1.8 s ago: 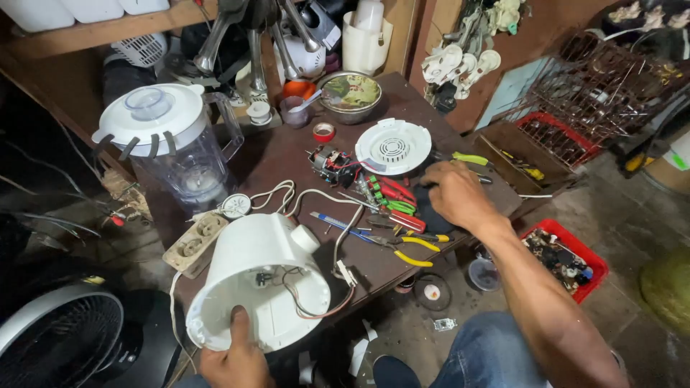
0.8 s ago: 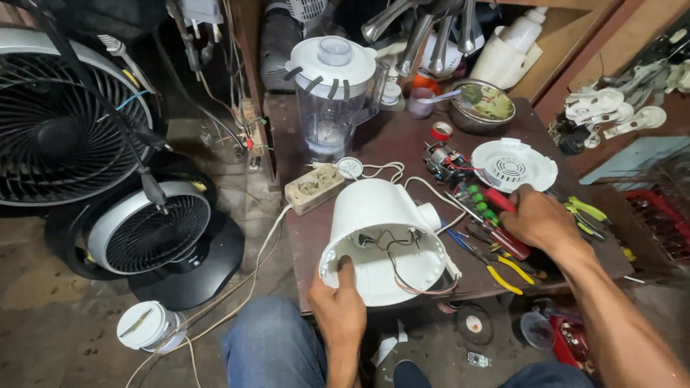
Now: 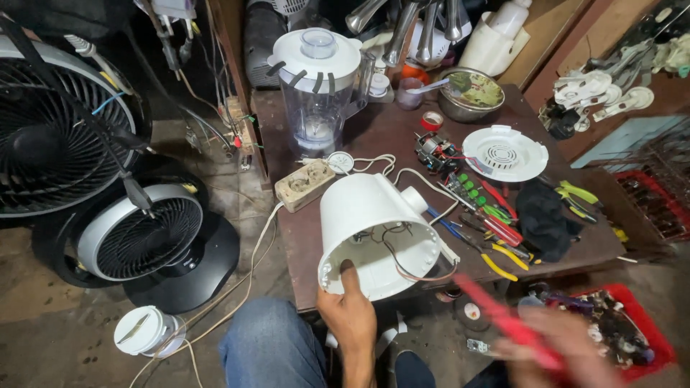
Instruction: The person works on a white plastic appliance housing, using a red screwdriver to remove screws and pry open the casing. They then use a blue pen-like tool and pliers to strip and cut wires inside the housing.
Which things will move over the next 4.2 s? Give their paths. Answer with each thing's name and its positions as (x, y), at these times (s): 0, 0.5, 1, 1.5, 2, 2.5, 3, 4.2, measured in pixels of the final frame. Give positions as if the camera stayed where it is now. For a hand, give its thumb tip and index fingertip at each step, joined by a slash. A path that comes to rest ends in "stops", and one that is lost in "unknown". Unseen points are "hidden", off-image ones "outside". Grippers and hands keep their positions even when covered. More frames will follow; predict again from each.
white plastic blender housing: (377, 235) (383, 232) (385, 233) (386, 233) (382, 231) (383, 231) (386, 230) (385, 222)
red-handled screwdriver: (501, 318) (405, 275) (406, 269) (401, 266) (404, 264) (392, 265) hidden (467, 215)
left hand: (347, 265)/(347, 255) (352, 269)/(339, 250) (361, 283)/(335, 246) (360, 287)/(335, 247) (354, 285)/(333, 246) (356, 281)/(335, 246) (355, 271)/(335, 244) (377, 267)/(344, 239)
right hand: (536, 328)/(523, 319) (401, 274)/(396, 265) (395, 267)/(394, 262) (399, 265)/(393, 266) (394, 264)/(394, 260) (400, 288)/(396, 271) (417, 280)/(407, 276) (411, 235)/(415, 246)

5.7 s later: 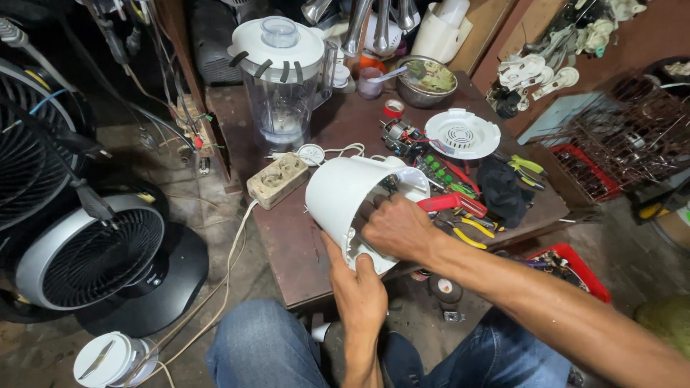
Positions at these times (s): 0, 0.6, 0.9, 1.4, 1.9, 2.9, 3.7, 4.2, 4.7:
white plastic blender housing: (362, 209) (362, 209) (363, 210) (363, 210) (363, 213) (358, 220) (362, 219) (362, 221) (351, 227)
red-handled screwdriver: (436, 203) (438, 209) (438, 212) (439, 214) (438, 217) hidden hidden (421, 303) (416, 304)
left hand: (359, 257)/(321, 227) (359, 258)/(323, 230) (359, 259)/(322, 232) (360, 260)/(323, 234) (362, 263)/(322, 236) (366, 272)/(336, 246) (375, 263)/(336, 239) (366, 275)/(332, 243) (364, 273)/(366, 271)
right hand: (383, 224)/(394, 238) (383, 225)/(391, 243) (383, 224)/(392, 245) (384, 229)/(390, 246) (380, 236)/(387, 246) (391, 260)/(398, 260) (384, 268)/(380, 270) (378, 259)/(368, 263) (375, 259)/(389, 269)

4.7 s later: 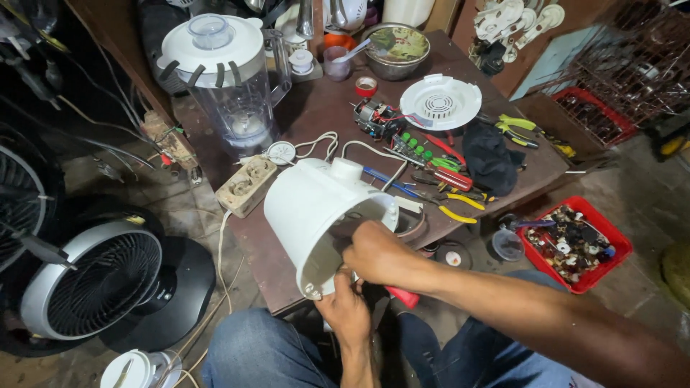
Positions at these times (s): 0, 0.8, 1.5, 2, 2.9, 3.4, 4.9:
white plastic blender housing: (327, 223) (330, 223) (335, 221) (335, 218) (341, 213) stops
red-handled screwdriver: (400, 294) (403, 300) (399, 309) (401, 305) (404, 302) (405, 293) hidden
left hand: (346, 268)/(347, 267) (348, 280)/(353, 297) (349, 279)/(358, 274) (345, 269)/(350, 259) (348, 270)/(311, 241) (351, 269)/(308, 239) (343, 263)/(318, 237)
right hand: (354, 253)/(369, 262) (360, 259)/(373, 274) (360, 261)/(363, 265) (357, 262)/(373, 268) (362, 259)/(357, 255) (357, 257)/(350, 256) (377, 253)/(382, 263)

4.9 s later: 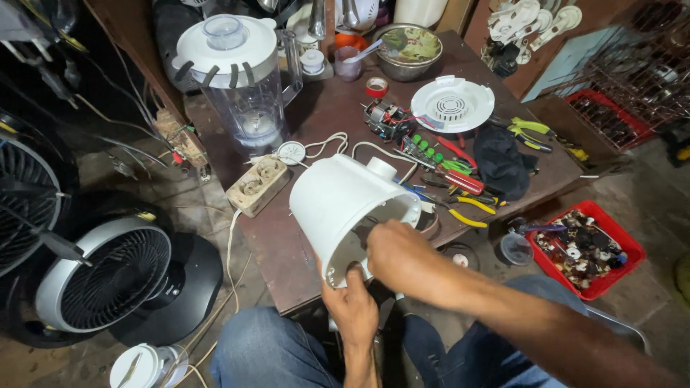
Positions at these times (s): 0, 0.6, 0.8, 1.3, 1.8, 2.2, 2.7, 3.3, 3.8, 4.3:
left hand: (352, 266)/(327, 239) (351, 268)/(321, 237) (353, 267)/(319, 239) (348, 265)/(338, 242) (349, 267)/(351, 253) (350, 266)/(349, 247) (353, 266)/(322, 239) (353, 269)/(315, 243) (359, 266)/(314, 247) (373, 264)/(314, 246)
right hand: (386, 257)/(391, 267) (377, 264)/(379, 272) (376, 269)/(376, 271) (377, 269)/(387, 278) (377, 265)/(379, 274) (380, 261)/(385, 273) (372, 256)/(384, 274) (371, 256)/(390, 271) (380, 260)/(387, 275) (371, 267)/(374, 271)

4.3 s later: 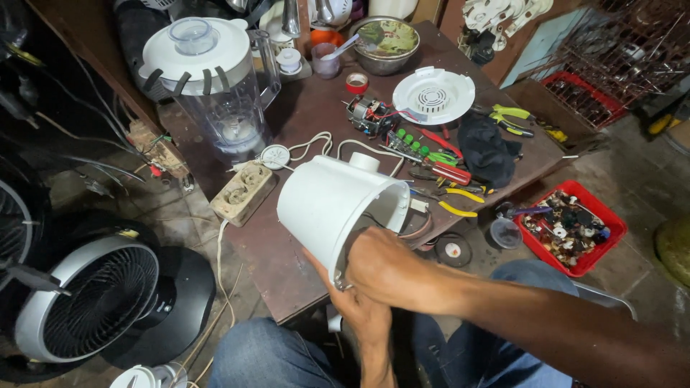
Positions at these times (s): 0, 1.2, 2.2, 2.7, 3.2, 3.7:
white plastic blender housing: (340, 218) (341, 223) (340, 223) (337, 211) (336, 194) (336, 189)
red-handled screwdriver: hidden (350, 243) (452, 191) (401, 163) (422, 179) (422, 179)
small black wired switch: hidden (327, 213) (327, 213) (327, 213) (347, 233) (373, 259)
left hand: (367, 267)/(307, 253) (354, 269)/(282, 213) (333, 267)/(274, 205) (325, 243)/(276, 173) (326, 223)/(288, 151) (314, 227)/(257, 164)
right hand: (366, 269)/(369, 273) (360, 285)/(359, 250) (462, 209)/(447, 188) (420, 162)/(420, 156) (340, 215)/(350, 219) (381, 268)/(375, 255)

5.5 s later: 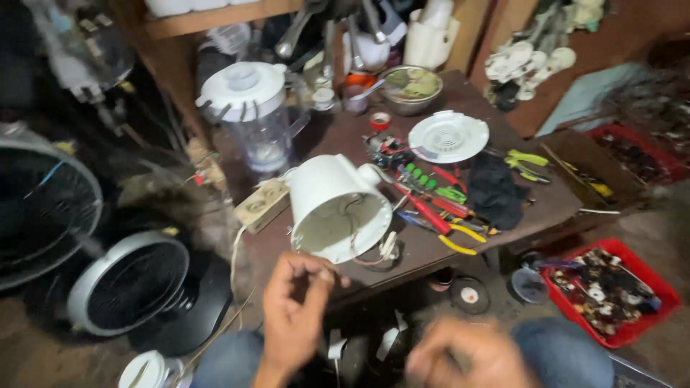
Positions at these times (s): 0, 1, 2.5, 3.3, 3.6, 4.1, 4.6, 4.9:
small black wired switch: (318, 277) (498, 180) (331, 275) (331, 247) (337, 239) (341, 244) stops
left hand: (327, 271)/(324, 274) (507, 178)/(503, 175) (339, 278)/(335, 259) (338, 238)/(346, 235) (345, 227)/(354, 231) (349, 230)/(356, 233) (346, 227)/(352, 231) (345, 224)/(353, 234)
right hand: (411, 357)/(422, 366) (530, 161)/(529, 177) (366, 233)/(358, 226) (361, 225)/(367, 230) (369, 236)/(369, 233) (375, 232)/(374, 229) (362, 227)/(371, 232) (364, 228)/(378, 235)

